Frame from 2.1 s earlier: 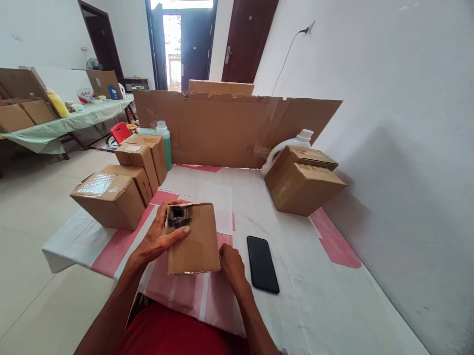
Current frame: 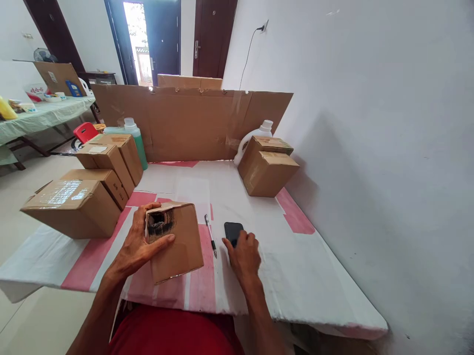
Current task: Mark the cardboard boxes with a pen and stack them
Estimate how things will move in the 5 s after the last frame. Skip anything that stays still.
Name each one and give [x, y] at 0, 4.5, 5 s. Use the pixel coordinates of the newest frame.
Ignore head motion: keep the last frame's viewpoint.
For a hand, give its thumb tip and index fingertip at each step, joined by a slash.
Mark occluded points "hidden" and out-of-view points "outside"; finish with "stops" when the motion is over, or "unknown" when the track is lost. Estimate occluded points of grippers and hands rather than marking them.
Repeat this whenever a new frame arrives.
plain cardboard box with marked corner: [175, 242] [43, 264] [45, 253]
black smartphone: [234, 235] hidden [252, 240]
left hand: [171, 233]/[159, 208] outside/[14, 246] unknown
right hand: [226, 239]/[235, 237] [64, 268]/[63, 281] [163, 234]/[159, 232]

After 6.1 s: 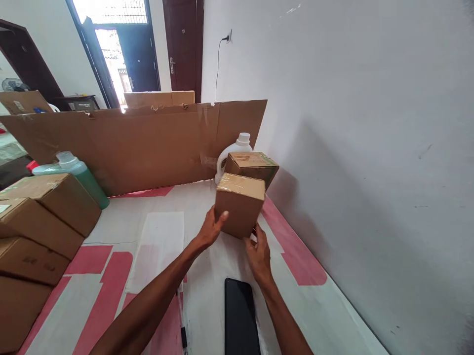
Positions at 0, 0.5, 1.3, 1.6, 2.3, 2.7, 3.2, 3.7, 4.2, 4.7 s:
small taped cardboard box: [239, 205] [111, 257] [117, 277] [130, 270] [116, 278] [111, 351] outside outside outside outside
black and clear pen: [181, 323] [181, 323] [181, 323] [181, 323] [181, 323] [181, 323] [181, 323] [172, 307] outside outside
right hand: [244, 235]/[251, 219] [115, 340]/[84, 316] [107, 321]/[120, 282] [119, 303]/[138, 270] unknown

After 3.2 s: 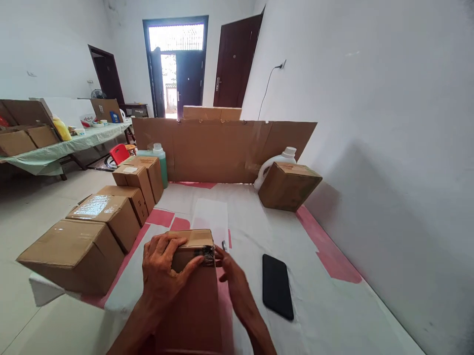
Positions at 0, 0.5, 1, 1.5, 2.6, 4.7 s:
small taped cardboard box: [190, 288] [190, 289] [191, 288] [191, 288] [187, 291] [191, 274]
black and clear pen: [224, 246] [227, 256] [268, 265] [265, 259] [239, 270] [239, 270]
black smartphone: [277, 286] [277, 286] [277, 286] [277, 286] [271, 278] [277, 285]
left hand: [196, 252]/[186, 241] [206, 262]/[189, 238] [208, 260]/[191, 236] [209, 259]/[191, 236] [205, 258]/[190, 236] [203, 236]/[192, 226]
right hand: [220, 255]/[213, 248] [225, 266]/[230, 274] [240, 253]/[238, 253] [235, 249]/[230, 254] [263, 279]/[277, 283] [287, 273]/[288, 291]

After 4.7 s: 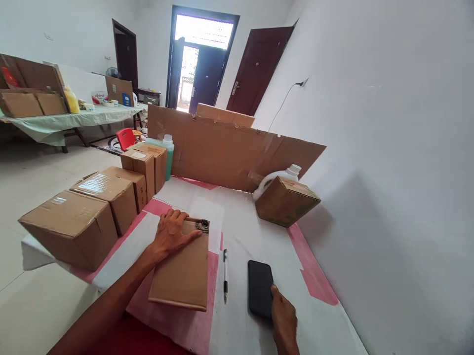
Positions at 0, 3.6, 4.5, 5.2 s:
small taped cardboard box: [182, 264] [161, 184] stops
cardboard box with green print: [286, 202] [218, 194] [189, 229] [193, 235]
left hand: [199, 231]/[190, 220] [182, 220]/[175, 204] [174, 267]/[163, 226] [173, 251]/[158, 211]
right hand: [271, 279]/[268, 296] [226, 224]/[222, 212] [224, 248]/[206, 237] [213, 240]/[214, 224]

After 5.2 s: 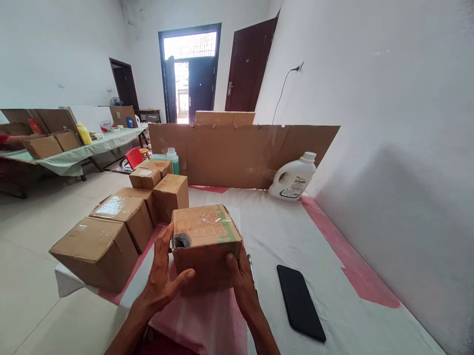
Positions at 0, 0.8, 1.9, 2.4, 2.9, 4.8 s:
cardboard box with green print: [207, 247] [206, 258] [218, 281] [217, 277] [218, 278] hidden
black and clear pen: [250, 261] [250, 261] [264, 275] [318, 236] [256, 287] [256, 287]
black smartphone: [301, 302] [301, 302] [301, 302] [301, 302] [301, 302] [202, 314]
left hand: [191, 265]/[171, 226] [190, 240]/[184, 221] [215, 272]/[206, 233] [209, 273]/[202, 233] [208, 268]/[201, 233] unknown
right hand: [231, 249]/[230, 231] [194, 318]/[202, 291] [223, 261]/[220, 263] [300, 234]/[290, 253] [264, 284]/[271, 291] [225, 290]/[172, 325]

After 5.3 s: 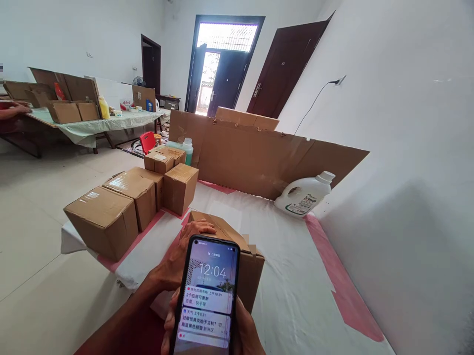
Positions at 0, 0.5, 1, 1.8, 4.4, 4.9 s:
cardboard box with green print: hidden [224, 264] [218, 226] [216, 243] [301, 196] [301, 196]
black smartphone: [207, 299] [287, 303] [301, 328] [309, 310] hidden hidden
right hand: [228, 286]/[187, 289] [310, 301]/[261, 284] [313, 325]/[307, 335] [224, 263]/[225, 252] [292, 206]/[298, 205] [196, 193]/[191, 194]

